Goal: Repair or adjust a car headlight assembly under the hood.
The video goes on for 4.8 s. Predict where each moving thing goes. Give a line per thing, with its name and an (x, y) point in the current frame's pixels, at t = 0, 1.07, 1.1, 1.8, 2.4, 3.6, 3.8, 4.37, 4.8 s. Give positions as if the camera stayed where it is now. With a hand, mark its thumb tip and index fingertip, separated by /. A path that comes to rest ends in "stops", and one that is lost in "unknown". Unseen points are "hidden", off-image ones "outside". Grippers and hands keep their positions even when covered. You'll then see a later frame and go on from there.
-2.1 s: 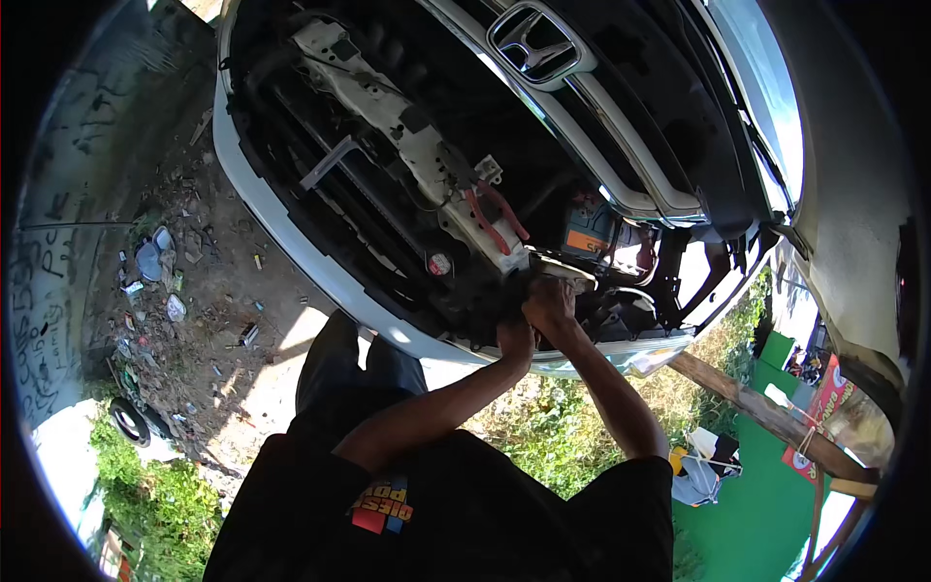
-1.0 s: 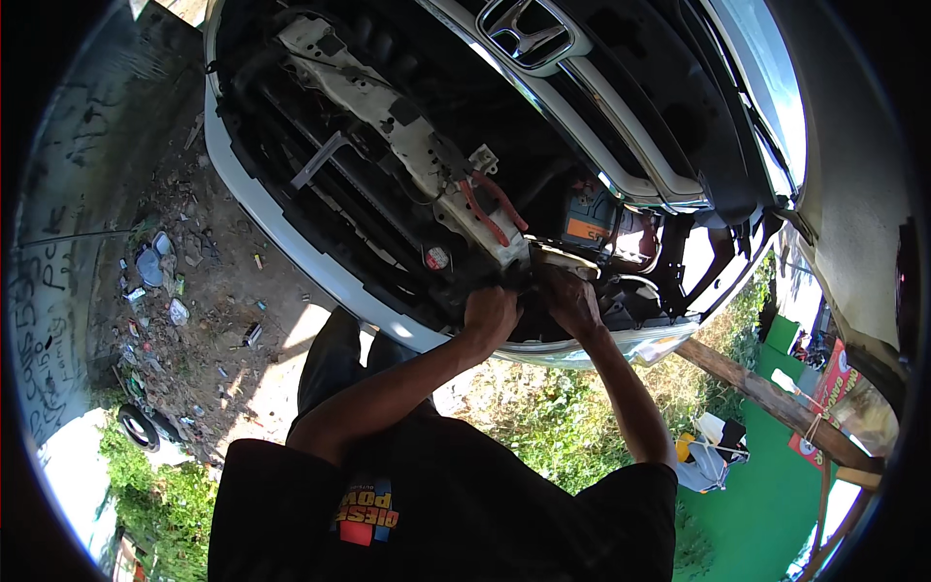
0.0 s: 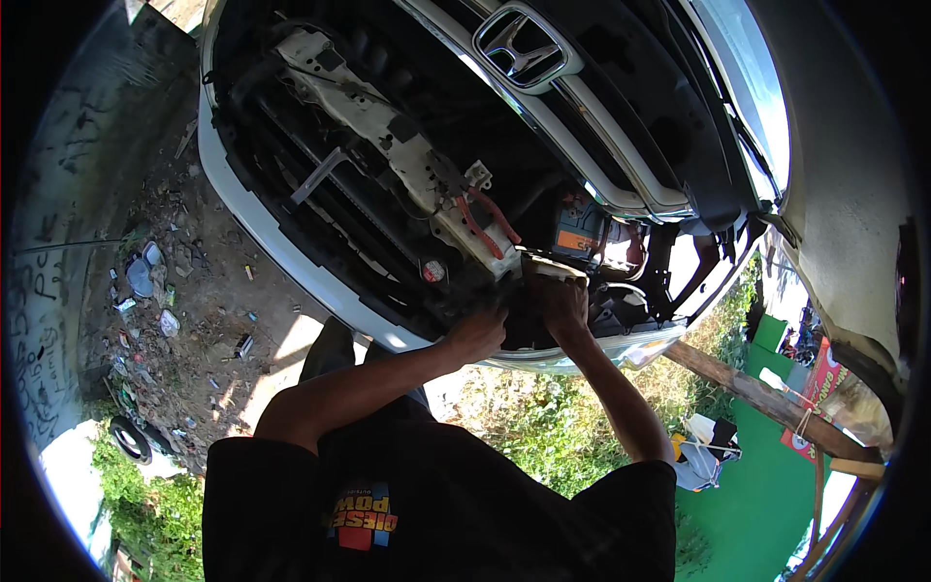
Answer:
red-handled pliers: (479, 215) (479, 215) (479, 215) (479, 215) (479, 215) (479, 214) (486, 210) (560, 321) (559, 312)
left hand: (492, 343)/(486, 332) (520, 352)/(518, 340) (520, 354)/(518, 343) (515, 350)/(511, 340) (518, 335)/(513, 330) (517, 330)/(517, 318) (520, 333)/(514, 324) stops
right hand: (533, 289)/(539, 287) (529, 294)/(528, 290) (530, 294)/(530, 289) (534, 288)/(532, 283) (570, 282)/(573, 272) (474, 242)/(494, 187) (495, 235)/(504, 194) (564, 330)/(563, 325) (554, 314)/(553, 306)

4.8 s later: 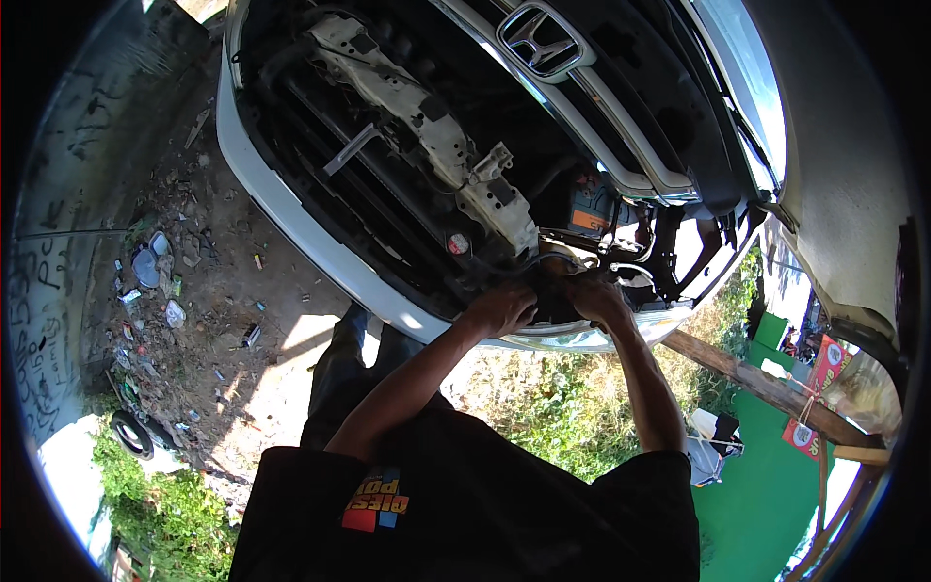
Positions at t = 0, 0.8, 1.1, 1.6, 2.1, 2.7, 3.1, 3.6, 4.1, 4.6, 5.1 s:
red-handled pliers: (567, 287) hidden hidden hidden hidden (500, 357) (505, 432) (492, 426) (487, 380) (516, 300) (516, 292)
left hand: (535, 312)/(528, 306) (534, 309)/(530, 300) (537, 309)/(531, 302) (536, 313)/(533, 303) (531, 308)/(531, 300) (518, 273)/(521, 255) (524, 244)/(513, 231) (536, 242)/(534, 230) (530, 262)/(528, 256) (534, 256)/(527, 251) (531, 255)/(521, 248)
right hand: (563, 289)/(561, 283) (576, 280)/(582, 290) (573, 281)/(578, 290) (568, 288)/(569, 285) (554, 276)/(539, 272) (490, 371)/(475, 363) (492, 434)/(483, 433) (478, 424)/(467, 423) (476, 390)/(465, 385) (498, 315)/(489, 318) (507, 294)/(492, 300)

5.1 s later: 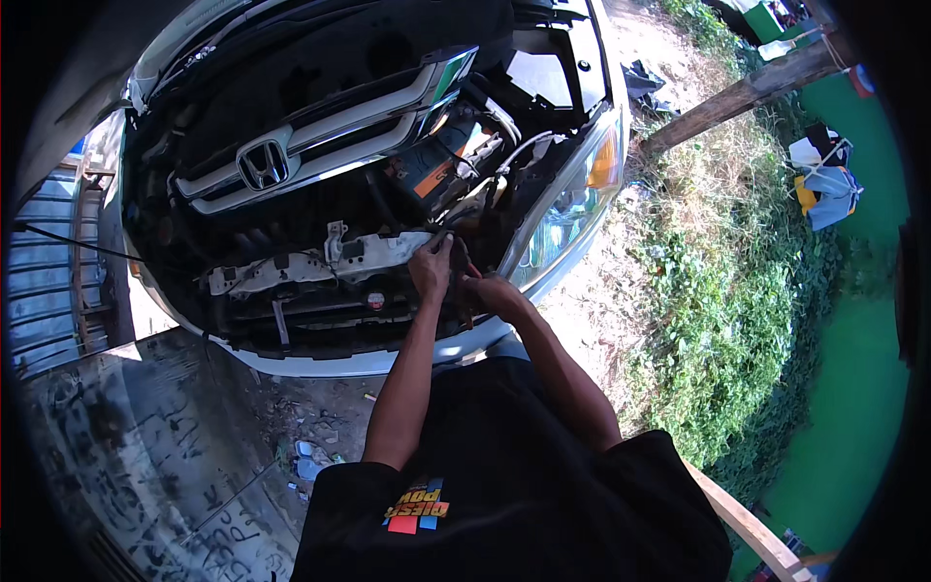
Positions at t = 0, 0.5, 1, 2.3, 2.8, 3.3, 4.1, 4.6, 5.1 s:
red-handled pliers: (465, 271) (474, 264) (483, 258) (479, 251) (480, 251) (483, 241) (497, 260) (397, 222) (364, 252)
left hand: (449, 236)/(445, 236) (455, 236)/(450, 233) (483, 277)/(476, 256) (483, 284)/(479, 288) (488, 294)/(481, 280) (494, 291)/(483, 285) (475, 272)/(473, 265) (476, 251)/(467, 247) (487, 248)/(476, 234)
right hand: (463, 278)/(461, 292) (471, 266)/(472, 286) (486, 232)/(480, 257) (481, 230)/(477, 248) (484, 227)/(478, 245) (474, 217)/(471, 234) (506, 271)/(497, 265) (435, 236)/(404, 209) (377, 260)/(354, 241)

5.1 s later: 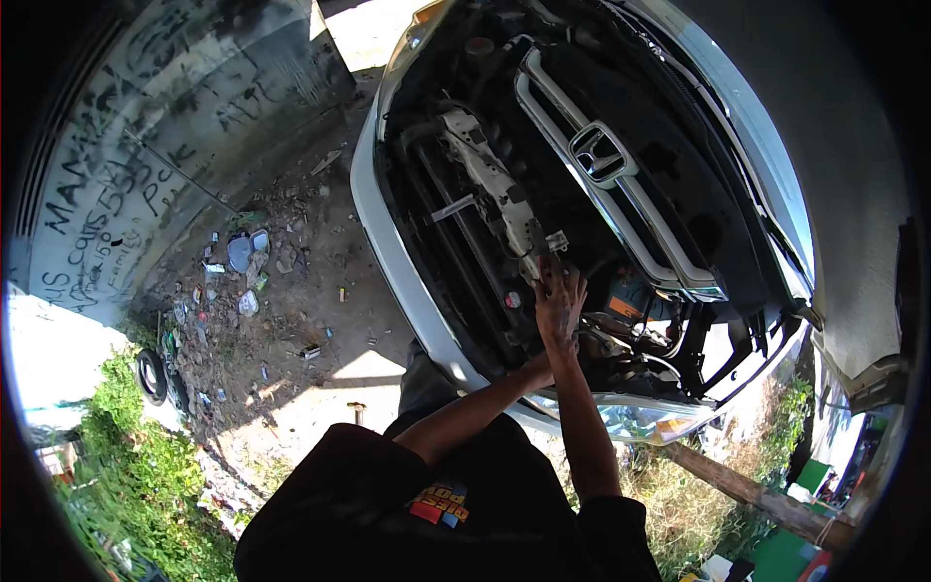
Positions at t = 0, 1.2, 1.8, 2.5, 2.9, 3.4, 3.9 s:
left hand: (568, 365)/(573, 350) (573, 350)/(575, 340) (574, 352)/(580, 341) (580, 359)/(587, 345) (568, 360)/(574, 332) (569, 362)/(572, 339) (562, 364)/(550, 359)
right hand: (542, 284)/(555, 260) (596, 333)/(602, 322) (580, 358)/(576, 345) (578, 362)/(576, 354) (579, 344)/(582, 333) (581, 355)/(579, 342) (574, 353)/(573, 335)

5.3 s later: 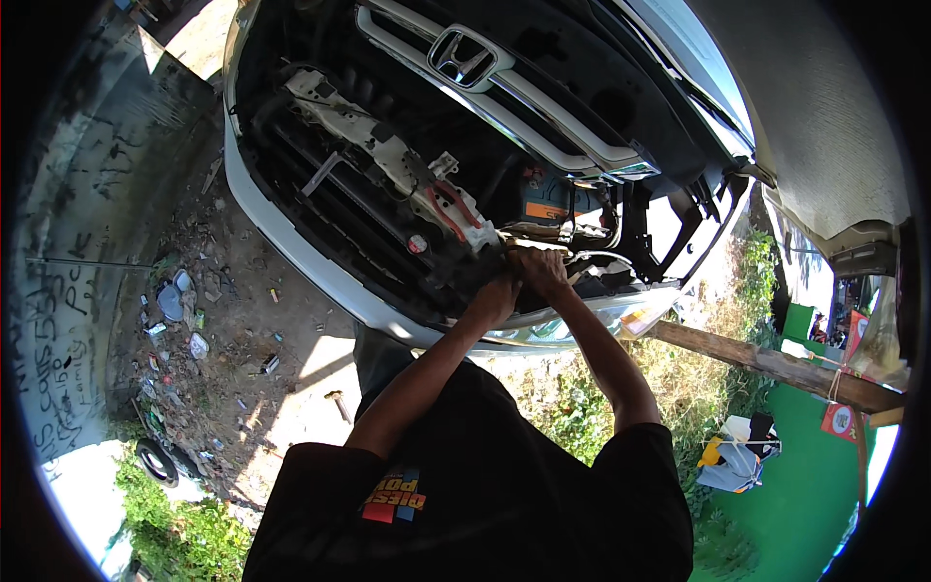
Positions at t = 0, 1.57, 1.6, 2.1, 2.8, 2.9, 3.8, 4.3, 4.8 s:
red-handled pliers: (449, 208) (449, 208) (449, 208) (449, 208) (449, 208) (449, 208) (449, 208) (433, 196) (479, 322)
left hand: (518, 285)/(515, 273) (500, 282)/(497, 285) (500, 281)/(497, 284) (498, 274)/(496, 281) (485, 298)/(484, 283) (476, 290)/(475, 276) (496, 299)/(491, 287) (375, 251)/(380, 249) (507, 262)/(509, 262)
right hand: (513, 260)/(520, 256) (514, 268)/(515, 262) (515, 269)/(515, 264) (521, 264)/(526, 267) (522, 260)/(524, 248) (543, 263)/(546, 251) (486, 274)/(509, 253) (435, 234)/(453, 218) (471, 332)/(460, 331)

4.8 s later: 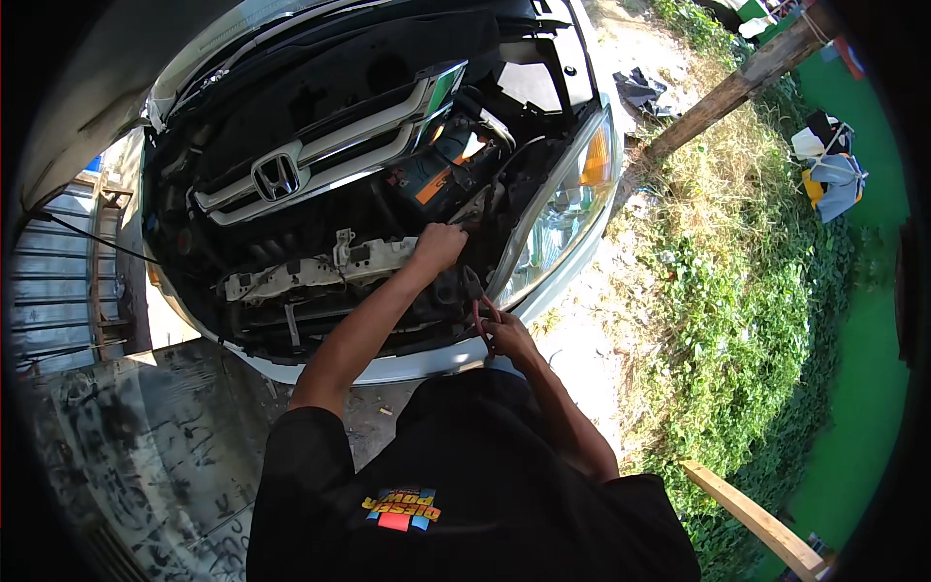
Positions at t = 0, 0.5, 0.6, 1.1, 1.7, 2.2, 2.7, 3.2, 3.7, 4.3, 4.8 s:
red-handled pliers: (482, 304) (467, 293) (464, 287) (459, 282) (448, 271) (456, 272) (464, 269) hidden hidden hidden hidden
left hand: (459, 243)/(462, 241) (448, 231)/(445, 231) (451, 234)/(445, 231) (458, 232)/(449, 232) (457, 231)/(449, 228) (457, 226)/(451, 223) (453, 241)/(450, 246) (478, 272)/(462, 272) (436, 253)/(433, 255) (419, 223)/(403, 230) (369, 177)/(351, 176)
right hand: (483, 317)/(479, 323) (466, 311)/(461, 316) (464, 306)/(459, 312) (459, 296)/(466, 278) (450, 273)/(442, 271) (450, 270)/(449, 263) (460, 270)/(466, 266) (442, 273)/(453, 274) (422, 283)/(446, 269) (449, 478)/(446, 478) (495, 443)/(505, 437)

